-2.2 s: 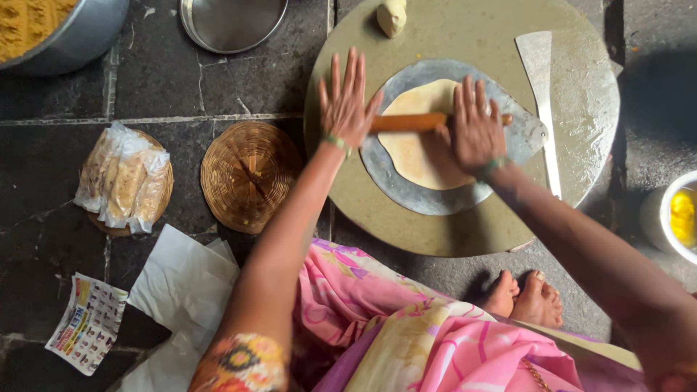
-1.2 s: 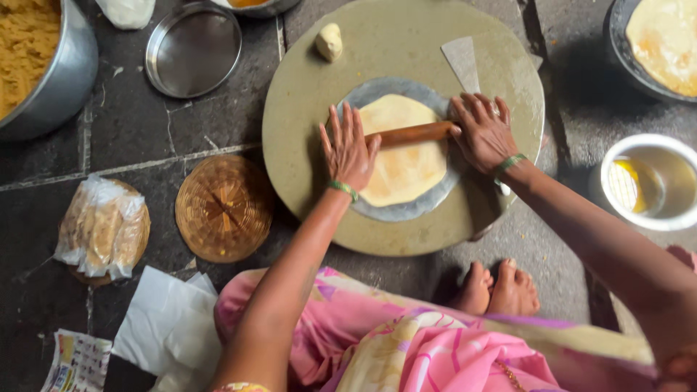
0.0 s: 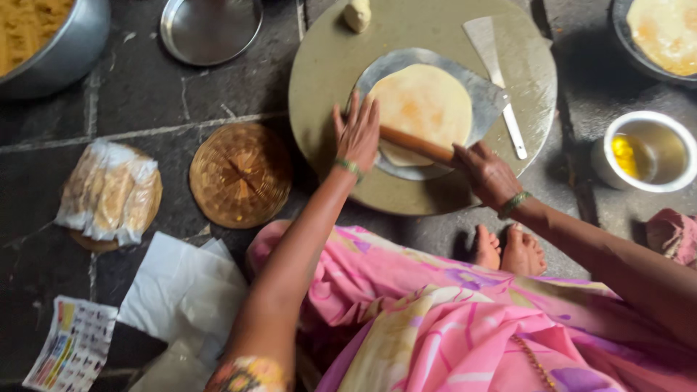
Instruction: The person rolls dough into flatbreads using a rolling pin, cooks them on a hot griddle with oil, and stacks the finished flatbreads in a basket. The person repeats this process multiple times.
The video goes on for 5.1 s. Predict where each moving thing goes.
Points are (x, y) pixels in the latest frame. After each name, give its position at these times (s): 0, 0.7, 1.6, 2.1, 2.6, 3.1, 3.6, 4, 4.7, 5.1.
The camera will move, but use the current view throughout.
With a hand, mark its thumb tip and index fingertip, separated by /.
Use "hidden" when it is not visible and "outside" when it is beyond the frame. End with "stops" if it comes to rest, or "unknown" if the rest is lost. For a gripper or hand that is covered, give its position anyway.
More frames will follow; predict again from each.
wooden rolling pin: (414, 144) (410, 181) (411, 99) (416, 160) (395, 109) (440, 145) (436, 83) (437, 131) (407, 153) (326, 85)
left hand: (370, 138)/(374, 100) (364, 183)/(364, 162) (383, 81)/(373, 50) (373, 183)/(368, 152) (354, 92)/(335, 64) (395, 177)/(398, 149) (393, 62)/(382, 32) (411, 166)/(385, 120) (361, 154)/(368, 127) (317, 155)/(307, 126)
right hand: (463, 170)/(455, 142) (430, 60)/(434, 54) (439, 114)/(447, 76) (469, 158)/(456, 129) (425, 87)/(429, 57) (500, 150)/(485, 121) (485, 62)/(496, 29) (491, 164)/(499, 121) (445, 169)/(451, 133) (525, 108)/(544, 85)

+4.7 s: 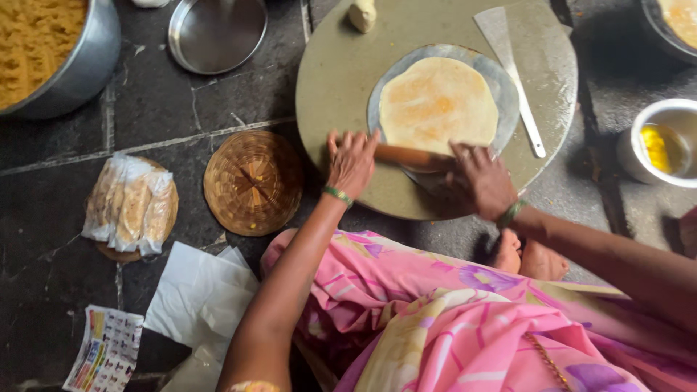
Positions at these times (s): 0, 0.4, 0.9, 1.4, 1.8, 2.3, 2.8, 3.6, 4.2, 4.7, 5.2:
wooden rolling pin: (414, 158) (333, 91) (327, 91) (327, 91) (327, 91) (327, 91) (327, 91) (327, 91) (329, 69) (367, 76) (390, 64)
raw rolled flatbread: (438, 108) (438, 108) (438, 108) (438, 108) (438, 108) (438, 108) (438, 108) (438, 108) (415, 112) (438, 108) (438, 108)
teardrop-shaped metal sheet: (442, 115) (442, 115) (442, 115) (442, 115) (442, 115) (442, 115) (442, 115) (442, 115) (419, 119) (433, 115) (433, 115)
metal spatula: (511, 74) (511, 74) (517, 63) outside outside outside outside (541, 42) (515, 50) stops
golden cooked flatbread: (682, 17) (682, 17) (682, 17) (682, 17) (682, 17) outside outside outside stops
left hand: (368, 159)/(375, 132) (325, 160)/(315, 132) (422, 198)/(402, 135) (430, 202)/(421, 141) (379, 186)/(370, 131) (325, 165)/(298, 134) (325, 179)/(318, 147) (332, 166)/(319, 137) (336, 133)/(314, 107) (353, 136)/(336, 119) (353, 74)/(355, 61)
right hand: (453, 173)/(458, 137) (536, 109)/(556, 85) (527, 91)/(534, 76) outside outside outside outside (549, 89)/(553, 77) (456, 52)/(467, 54) (524, 124)/(532, 128) (435, 60)/(431, 28)

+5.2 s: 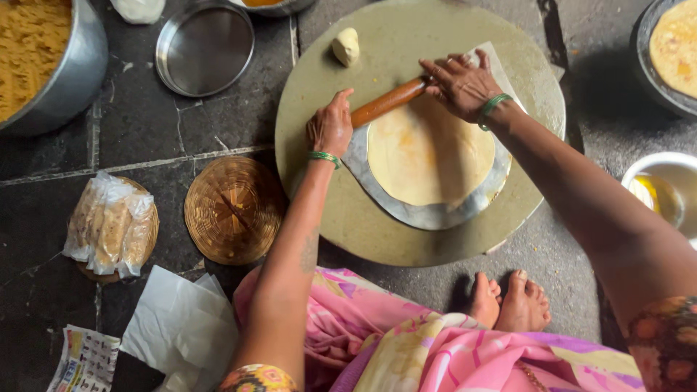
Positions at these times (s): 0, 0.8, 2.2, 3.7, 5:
wooden rolling pin: (383, 103) (306, 84) (324, 97) stops
raw rolled flatbread: (430, 148) (428, 137) stops
teardrop-shaped metal sheet: (426, 156) (421, 141) stops
translucent white paper sheet: hidden hidden (176, 222) (241, 197) (234, 193)
wicker basket of wrapped flatbreads: (111, 226) (111, 226) (111, 226) (111, 226) (140, 199)
left hand: (348, 107)/(350, 93) (311, 136)/(298, 122) (185, 213)/(187, 187) (238, 202)/(216, 202) (188, 197)/(189, 195)
right hand: (430, 95)/(426, 63) (402, 219)/(391, 184) (239, 182)/(231, 137) (295, 180)/(294, 148) (298, 198)/(279, 165)

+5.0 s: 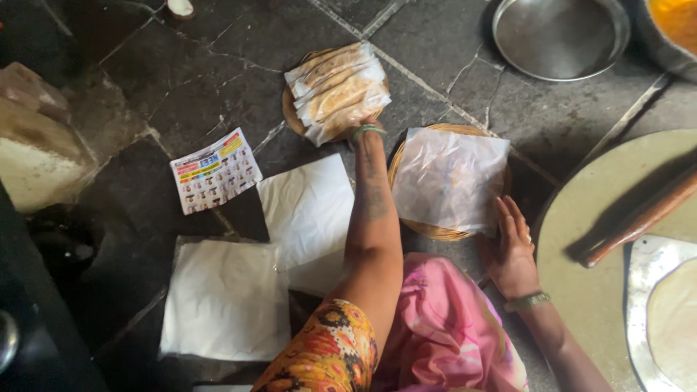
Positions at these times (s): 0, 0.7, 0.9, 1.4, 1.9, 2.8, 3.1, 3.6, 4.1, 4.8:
wicker basket of wrapped flatbreads: (335, 93) (342, 103) (342, 103) (342, 99) (336, 90) (384, 133) stops
left hand: (353, 120)/(352, 118) (261, 76)/(251, 74) (315, 57)/(296, 33) (379, 121)/(381, 113) (342, 135)/(349, 123) (414, 165)/(422, 151) (409, 172)/(415, 158) (421, 168)/(425, 154) (427, 163)/(432, 150) (424, 162)/(429, 151)
right hand: (479, 236)/(499, 199) (533, 246)/(560, 209) (540, 248)/(568, 211) (549, 253)/(581, 216) (564, 269)/(596, 235) outside outside outside outside outside

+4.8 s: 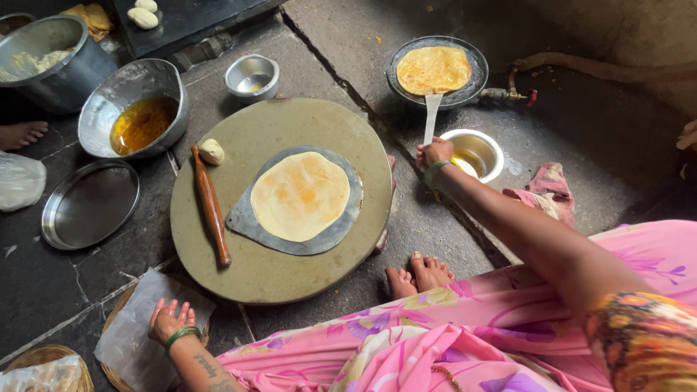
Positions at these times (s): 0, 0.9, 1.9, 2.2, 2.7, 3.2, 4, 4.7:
metal spatula: (431, 118) (490, 101) (493, 83) (461, 83) (441, 81) (496, 92) (469, 71) (486, 67)
golden cooked flatbread: (433, 70) (442, 58) (433, 58) (432, 69) (438, 64) (428, 67) (432, 68) (417, 76)
left hand: (165, 308)/(161, 299) (185, 258)/(179, 249) (440, 69)/(446, 44) (394, 95)/(391, 73) (180, 254)/(170, 241) (172, 288)/(161, 278) (168, 297)/(154, 287) (166, 295)/(156, 285)
right hand: (423, 148)/(425, 138) (506, 135)/(505, 122) (500, 122)/(496, 108) (458, 105)/(455, 97) (459, 125)/(447, 102) (513, 129)/(509, 118) (473, 108)/(476, 96) (522, 87)/(519, 79)

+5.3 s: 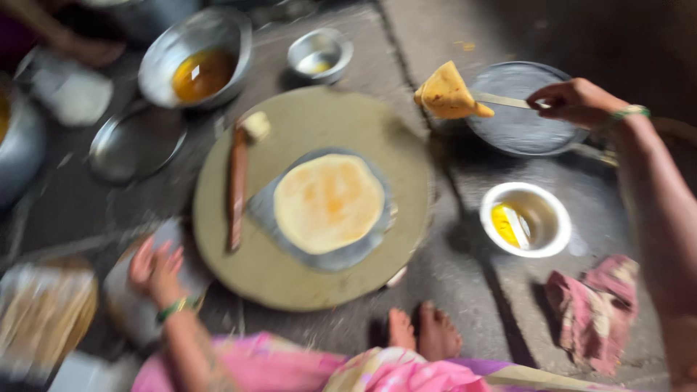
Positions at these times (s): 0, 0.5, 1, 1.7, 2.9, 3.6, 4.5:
raw rolled flatbread: (329, 203) (329, 203) (329, 203) (329, 203) (329, 203) (385, 177) hidden
teardrop-shaped metal sheet: (323, 208) (323, 208) (323, 208) (323, 208) (338, 193) (376, 185) hidden
metal spatula: (495, 99) (201, 239) (133, 278) (416, 150) (450, 141) stops
golden cooked flatbread: (449, 94) (226, 214) (171, 250) (198, 252) stops
left hand: (161, 244)/(151, 230) (62, 345)/(53, 338) outside/(55, 388) (193, 259)/(188, 248) (263, 197)/(257, 201) (313, 168)/(312, 172) unknown
right hand: (533, 115)/(523, 102) (299, 211)/(294, 206) (235, 243)/(223, 240) (461, 159)/(463, 148) (581, 110)/(576, 110) (392, 240)/(387, 201) (593, 224)/(581, 201)

